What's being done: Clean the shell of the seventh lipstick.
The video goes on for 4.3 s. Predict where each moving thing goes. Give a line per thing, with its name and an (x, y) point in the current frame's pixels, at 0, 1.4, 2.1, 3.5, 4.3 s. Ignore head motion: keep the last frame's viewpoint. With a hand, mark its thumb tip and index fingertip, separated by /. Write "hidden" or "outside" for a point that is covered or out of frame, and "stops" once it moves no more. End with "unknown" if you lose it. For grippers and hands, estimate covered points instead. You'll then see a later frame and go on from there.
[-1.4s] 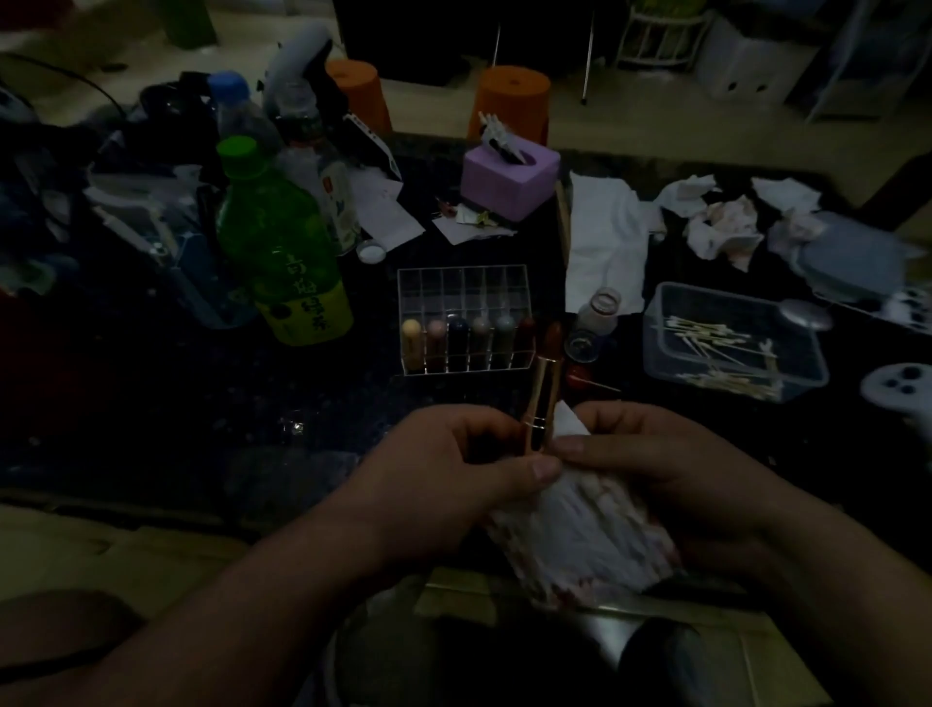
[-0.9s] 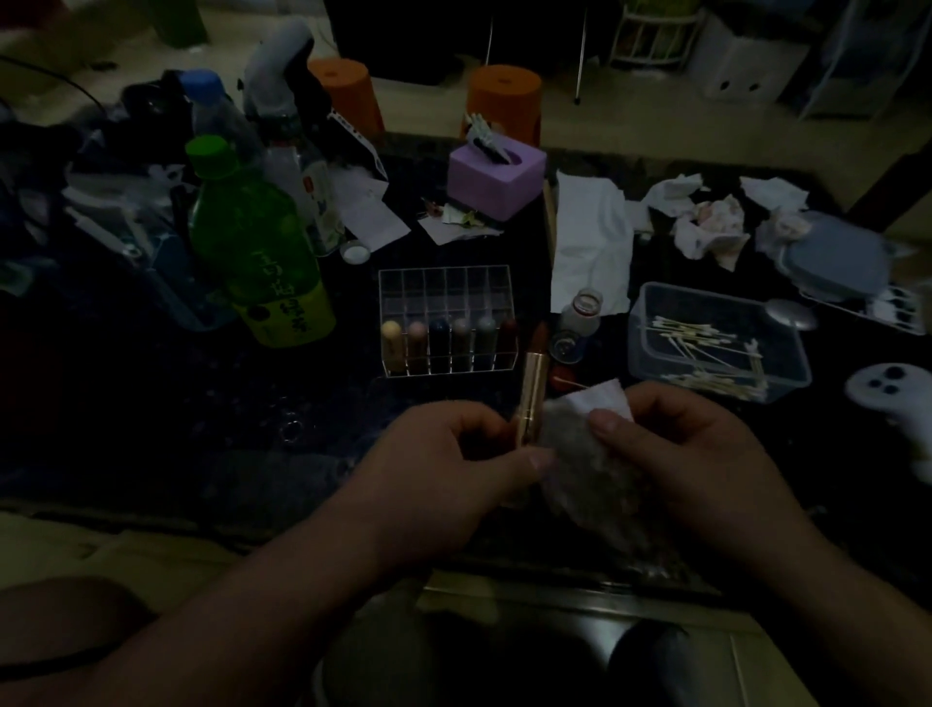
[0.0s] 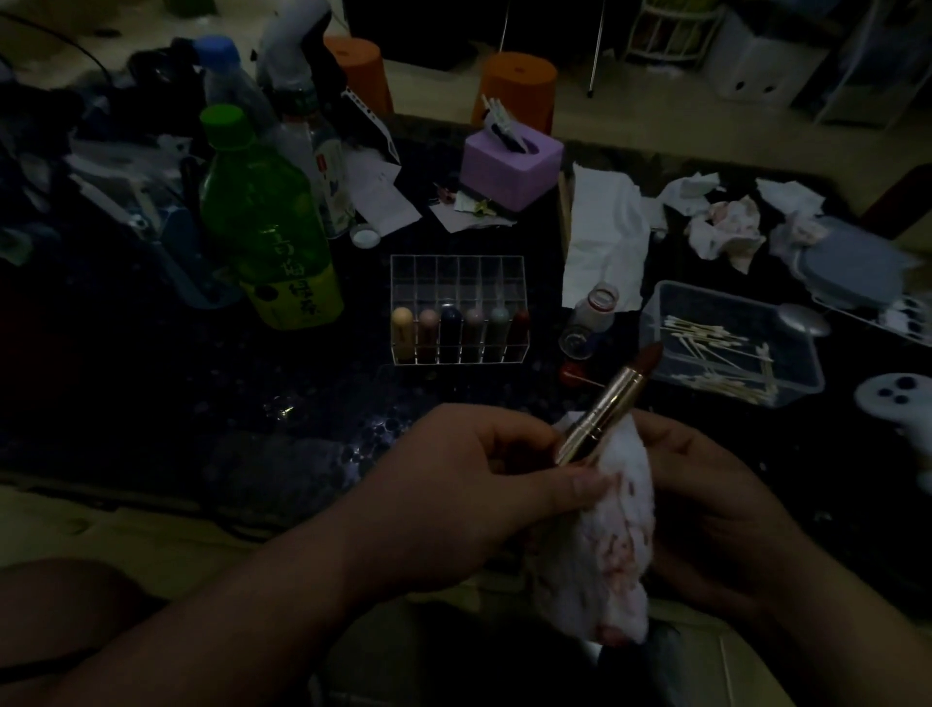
gold lipstick with red tip: (603, 413) (647, 431) (659, 416) (657, 428) (643, 427)
white tissue with red stains: (600, 536) (643, 508) (660, 499) (655, 498) (649, 498)
left hand: (590, 484)/(595, 478) (602, 499)/(590, 478) (615, 467)/(619, 456) (614, 484)/(603, 463) (581, 467)/(589, 416)
right hand: (629, 483)/(560, 457) (646, 461)/(634, 431) (640, 445)/(647, 413) (665, 444)/(655, 425) (678, 462)/(657, 425)

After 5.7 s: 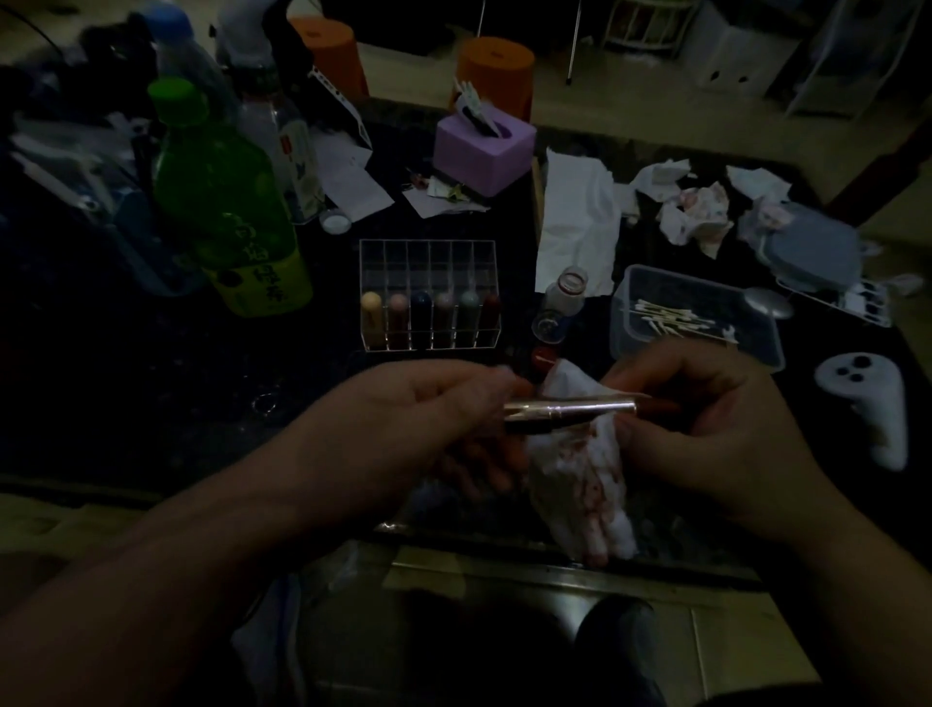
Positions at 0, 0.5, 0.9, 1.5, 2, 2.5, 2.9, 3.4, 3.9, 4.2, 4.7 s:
gold lipstick with red tip: (574, 410) (564, 424) (548, 433) (546, 443) (553, 439) (531, 401) (504, 361) (514, 361) stops
white tissue with red stains: (580, 469) (583, 478) (575, 482) (569, 487) (584, 487) (555, 473) (565, 444) (573, 449) (577, 452) (576, 454) (581, 466)
left hand: (507, 400)/(541, 408) (547, 439)/(555, 435) (521, 465)/(529, 434) (526, 475)/(520, 456) (548, 483)/(535, 460) (539, 441)/(523, 430) (517, 384)/(512, 363) (521, 378)/(513, 357) (525, 390)/(518, 367) (513, 400)/(489, 382) (455, 383)/(403, 344)
right hand: (589, 438)/(606, 410) (604, 439)/(596, 415) (585, 450)/(578, 423) (581, 459)/(578, 434) (573, 437)/(580, 420) (538, 445)/(509, 411) (579, 413)/(530, 405) (590, 415)/(577, 421) (592, 415)/(588, 431) (592, 418)/(585, 430) (590, 433)/(578, 441)

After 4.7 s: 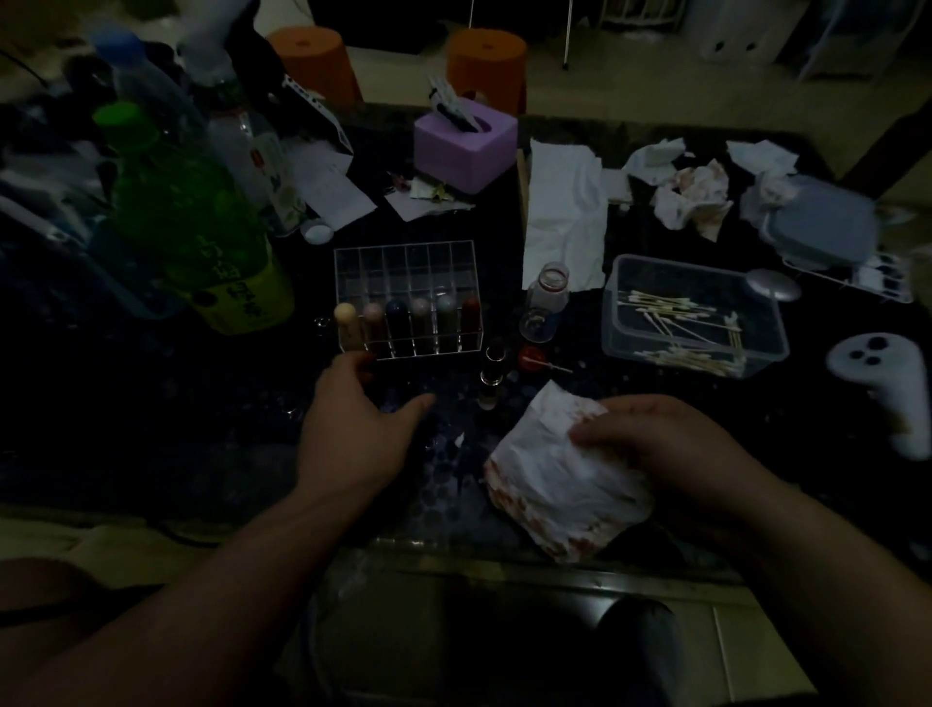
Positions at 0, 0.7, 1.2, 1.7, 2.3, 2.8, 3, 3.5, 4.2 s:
white tissue with red stains: (562, 474) (613, 557) (612, 548) (549, 483) (573, 610) (527, 479) (517, 547) (524, 553) (551, 623)
shiny metallic lipstick cap: hidden (520, 516) (487, 510) (490, 456) (488, 483) (461, 484) (451, 463) (442, 466) (450, 478)
left hand: (434, 391)/(381, 354) (547, 556)/(541, 505) (501, 525)/(494, 504) (470, 465)/(493, 502) (483, 487)/(484, 477) (469, 415)/(414, 531) (460, 409)/(428, 495) (468, 476)/(460, 462) (480, 493)/(459, 482)
right hand: (571, 439)/(558, 448) (582, 480)/(611, 493) (563, 445)/(570, 474) (520, 471)/(505, 521) (557, 518)/(476, 528) (481, 491)/(505, 538) (471, 491)/(433, 492) (475, 492)/(461, 516) (483, 545)/(415, 498)

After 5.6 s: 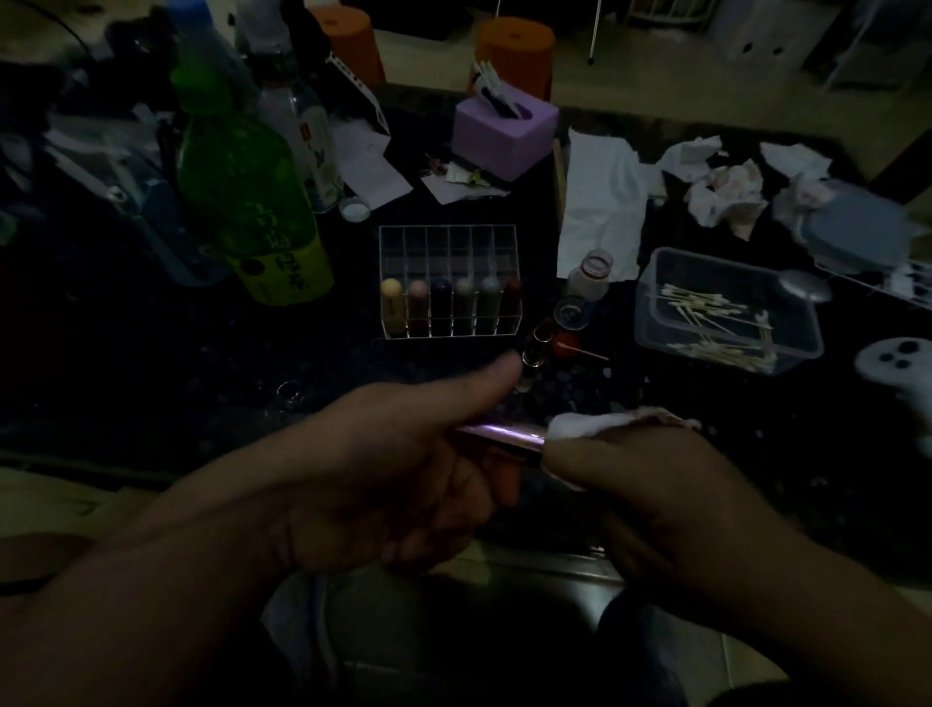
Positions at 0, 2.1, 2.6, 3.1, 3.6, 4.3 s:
white tissue with red stains: (600, 429) (588, 510) (610, 472) (635, 437) stops
shiny metallic lipstick cap: (502, 436) (518, 437) (438, 355) (465, 342) (459, 362) hidden
left hand: (531, 367)/(511, 499) (507, 479)/(531, 440) (451, 358)/(450, 352) (486, 352)/(483, 329) (485, 363)/(454, 337) (547, 383)/(540, 338)
right hand: (573, 463)/(552, 490) (622, 435)/(581, 431) (627, 414)/(636, 438) (633, 369)/(630, 336) (587, 352)/(581, 334) (567, 337)/(566, 331)

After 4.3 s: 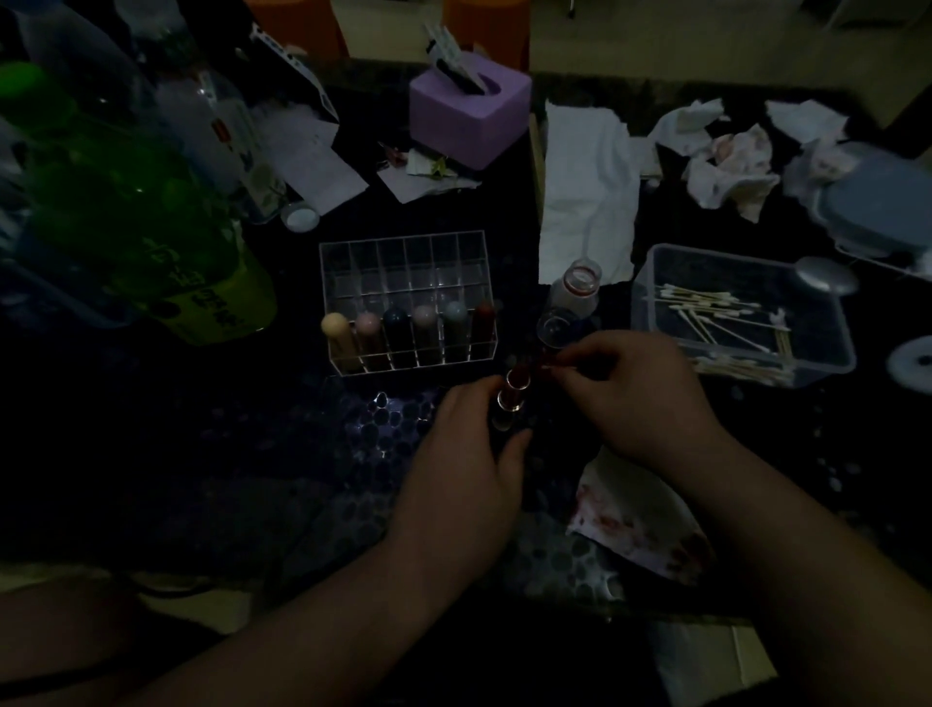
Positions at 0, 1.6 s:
gold lipstick with red tip: (511, 395) (540, 360)
wooden cotton swab: (562, 367) (609, 356)
left hand: (529, 429)/(519, 374) (536, 405)/(573, 416)
right hand: (551, 365)/(550, 357) (632, 348)/(624, 353)

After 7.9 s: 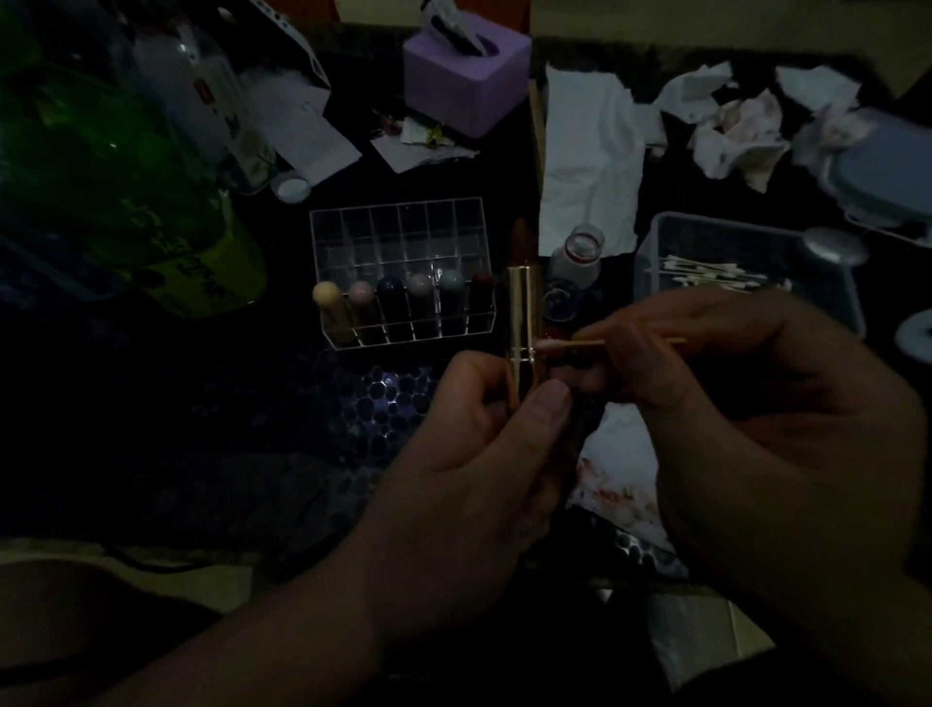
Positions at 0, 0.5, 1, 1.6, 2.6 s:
gold lipstick with red tip: (523, 324) (535, 308) (379, 260) (367, 343) (371, 341)
wooden cotton swab: hidden hidden (617, 310) (498, 328) (523, 326)
left hand: (548, 392)/(550, 388) (545, 378)/(577, 407) (424, 340)/(444, 334) (385, 368)/(373, 353) (469, 438)/(440, 397)

